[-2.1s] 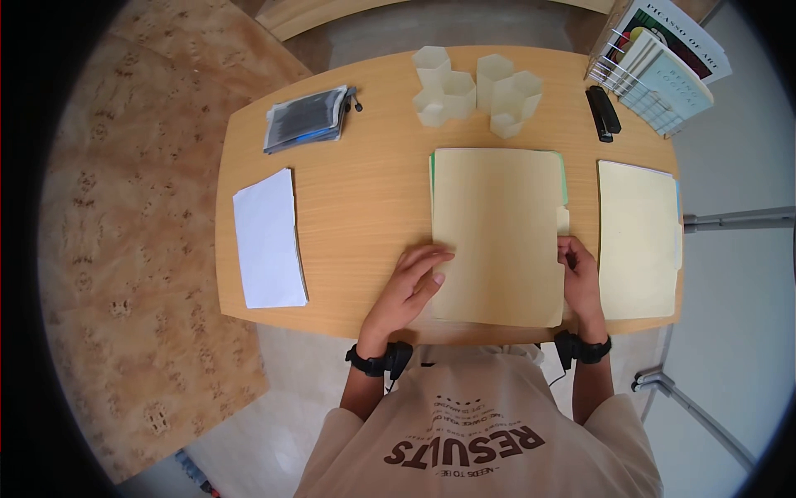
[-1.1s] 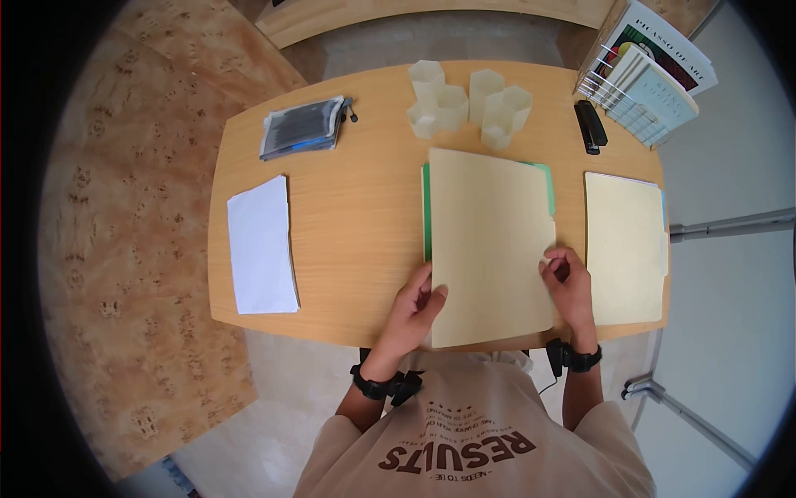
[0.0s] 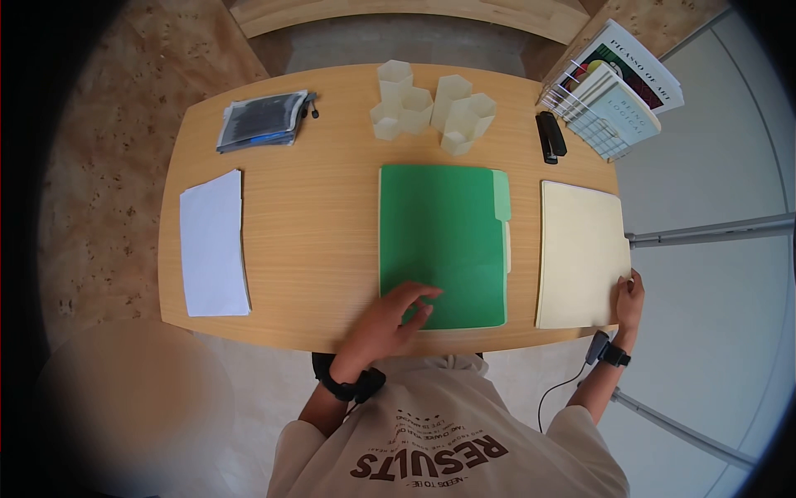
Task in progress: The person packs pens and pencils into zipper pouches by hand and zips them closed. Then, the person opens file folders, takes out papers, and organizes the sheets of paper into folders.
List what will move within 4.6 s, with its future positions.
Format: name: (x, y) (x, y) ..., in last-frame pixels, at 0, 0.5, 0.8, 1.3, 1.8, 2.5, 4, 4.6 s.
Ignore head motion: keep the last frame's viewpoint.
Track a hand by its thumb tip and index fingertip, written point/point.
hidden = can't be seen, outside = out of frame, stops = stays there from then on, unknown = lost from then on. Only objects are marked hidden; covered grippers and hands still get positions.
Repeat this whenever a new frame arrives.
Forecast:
green file folder: (444, 245) (444, 245) (444, 246) (405, 245) (318, 250) (244, 273) stops
white paper sheet: (213, 245) (213, 245) (213, 245) (213, 245) (207, 248) (244, 228) (443, 241) (443, 241)
white paper sheet: hidden hidden hidden hidden hidden (187, 259) (200, 252) (210, 257)
left hand: (427, 309)/(435, 293) (406, 299)/(414, 280) (400, 294)/(406, 273) (327, 279)/(334, 268) (237, 284)/(215, 268) (263, 290)/(256, 278) (222, 280)/(221, 269) (232, 288)/(231, 277)
right hand: (624, 278)/(625, 271) (582, 271)/(583, 260) (510, 269)/(508, 261) (441, 299)/(433, 262) (361, 298)/(350, 266) (311, 306)/(313, 281) (482, 271)/(483, 280) (481, 270)/(484, 275)

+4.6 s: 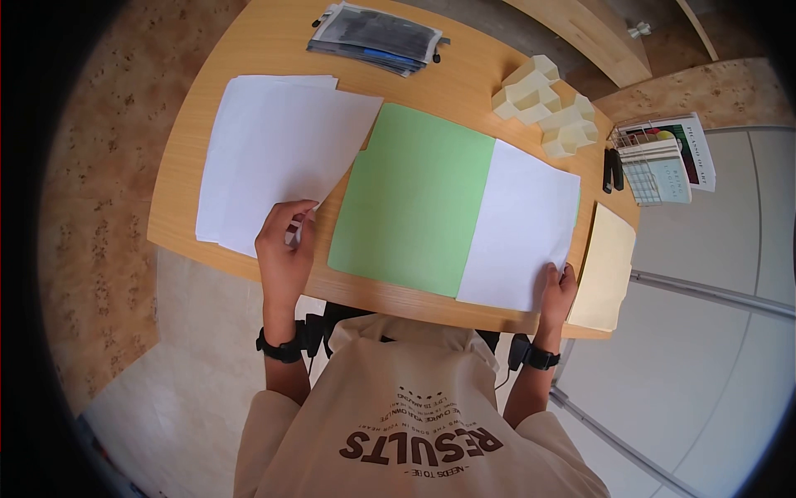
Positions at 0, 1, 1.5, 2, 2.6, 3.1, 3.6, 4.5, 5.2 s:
green file folder: (454, 214) (454, 214) (454, 214) (478, 213) (484, 215) (492, 215) (504, 216) (492, 212) (540, 237)
white paper sheet: (296, 168) (428, 206) (411, 212) (531, 226) (531, 228) (530, 228) (530, 230) (531, 231) hidden
left hand: (305, 217)/(312, 203) (457, 270)/(466, 254) (414, 258)/(419, 240) (349, 228)/(343, 197) (324, 205)/(327, 187) (328, 213)/(335, 184) (336, 215)/(347, 178) (464, 274)/(482, 247) (479, 281)/(488, 255)
right hand: (553, 264)/(550, 268) (486, 249)/(476, 232) (448, 256)/(456, 253) (566, 265)/(561, 263) (567, 272)/(563, 271) (560, 273)/(557, 271) (560, 274)/(556, 271) (560, 274)/(557, 271) (554, 278)/(556, 271)

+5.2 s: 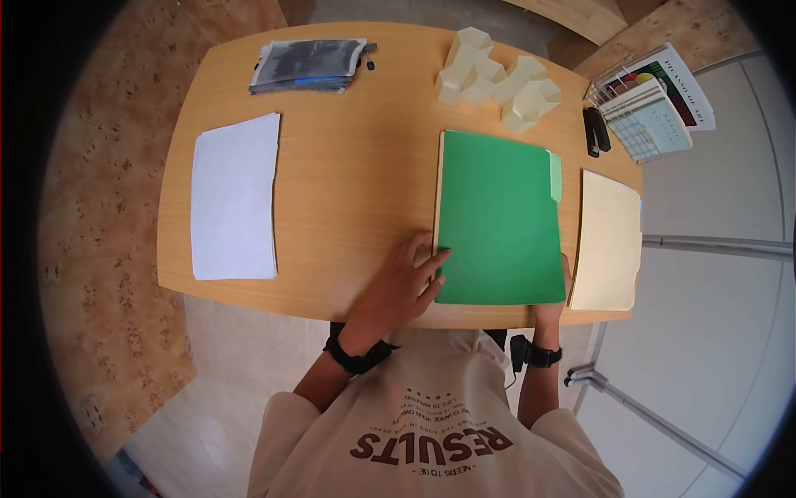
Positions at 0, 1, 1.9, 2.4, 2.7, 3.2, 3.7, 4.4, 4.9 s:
green file folder: (500, 222) (478, 235) (614, 247) (609, 241) stops
green file folder: hidden (495, 221) (495, 221) (495, 221) (495, 221) (495, 221) (467, 215) (479, 221) (404, 217)
left hand: (440, 280)/(446, 251) (429, 265)/(431, 244) (463, 306)/(475, 272) (459, 307)/(471, 274) (457, 290)/(459, 246) (382, 245)/(390, 220) (388, 248)/(397, 221) (388, 245)/(397, 219) (271, 255)/(268, 237)
right hand: (539, 263)/(542, 255) (536, 268)/(540, 265) (644, 281)/(645, 271) (640, 275)/(646, 266) (588, 266)/(587, 256) (529, 252)/(530, 239) (529, 250)/(535, 237) (568, 251)/(542, 237) (392, 272)/(386, 235)

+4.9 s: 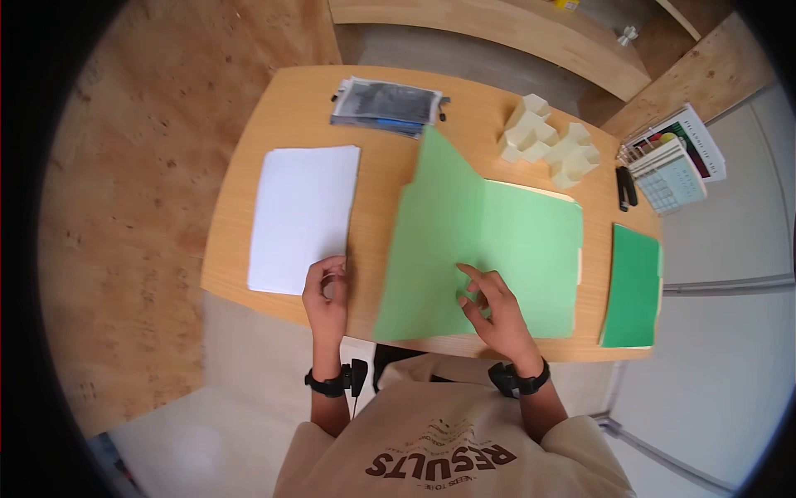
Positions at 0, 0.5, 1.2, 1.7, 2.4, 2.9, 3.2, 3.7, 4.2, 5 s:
green file folder: (479, 255) (476, 251) (462, 250) stops
white paper sheet: (302, 218) (306, 213) (445, 240) (528, 260) (525, 262) (525, 262) (535, 259) (535, 259) hidden hidden
white paper sheet: hidden hidden (319, 212) (319, 212) (323, 212) (325, 211) (316, 208) (451, 257) (532, 251) (530, 258)
left hand: (348, 276)/(347, 259) (333, 277)/(323, 250) (416, 313)/(427, 295) (349, 273)/(337, 240) (341, 273)/(334, 249) (334, 270)/(331, 253) (326, 273)/(327, 267) (425, 316)/(438, 304) (341, 269)/(330, 240) (337, 269)/(332, 248)
right hand: (467, 301)/(466, 268) (466, 289)/(463, 267) (477, 283)/(483, 285) (568, 288)/(572, 296) (565, 291)/(568, 294) (566, 292)/(570, 290) (565, 287)/(567, 276) (475, 288)/(478, 277) (576, 285)/(572, 283) (572, 291)/(571, 287)

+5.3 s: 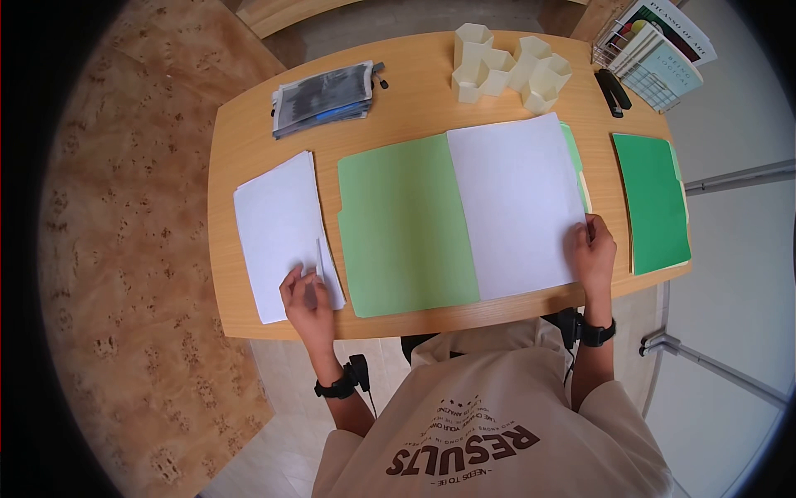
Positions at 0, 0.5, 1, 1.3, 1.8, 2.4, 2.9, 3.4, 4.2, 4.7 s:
green file folder: (438, 222) (438, 222) (438, 222) (438, 222) (429, 223) (431, 222) (432, 221) (489, 212) (524, 206) (522, 218)
white paper sheet: (282, 237) (282, 235) (346, 229) (434, 236) (518, 206) (522, 207) (520, 208) (539, 200) hidden hidden
left hand: (317, 282)/(314, 272) (315, 283)/(313, 279) (392, 288)/(392, 278) (422, 294)/(428, 275) (338, 276)/(333, 257) (312, 284)/(318, 263) (297, 308)/(304, 276) (479, 301)/(481, 266) (484, 289)/(487, 267) (474, 265)/(473, 242)
right hand: (583, 225)/(583, 220) (583, 227)/(584, 220) (475, 261)/(469, 240) (495, 243)/(500, 232) (572, 219)/(567, 216) (576, 217)/(572, 213) (574, 217)/(571, 215) (573, 217)/(570, 215) (601, 214)/(592, 215) (584, 229)/(587, 220)

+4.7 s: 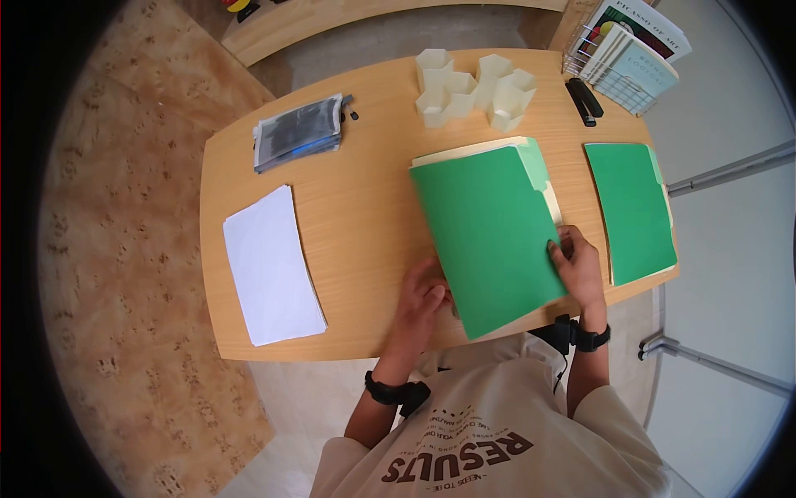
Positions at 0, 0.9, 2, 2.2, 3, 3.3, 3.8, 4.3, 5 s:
green file folder: (491, 239) (631, 217) stops
manila file folder: (466, 151) (466, 151) (479, 227) (479, 226) (429, 223) stops
left hand: (440, 289)/(441, 266) (519, 312)/(527, 275) (483, 301)/(486, 283) (453, 287)/(458, 283) (380, 331)/(395, 326) (315, 326)/(310, 317) (317, 321)/(285, 295) (305, 318)/(282, 294) (293, 317)/(281, 302)
right hand: (554, 245)/(558, 236) (675, 226)/(672, 222) (559, 250)/(559, 251) (553, 249)/(554, 244) (509, 249)/(520, 242) (417, 299)/(406, 270) (411, 302)/(397, 277) (415, 301)/(403, 277) (424, 300)/(409, 280)

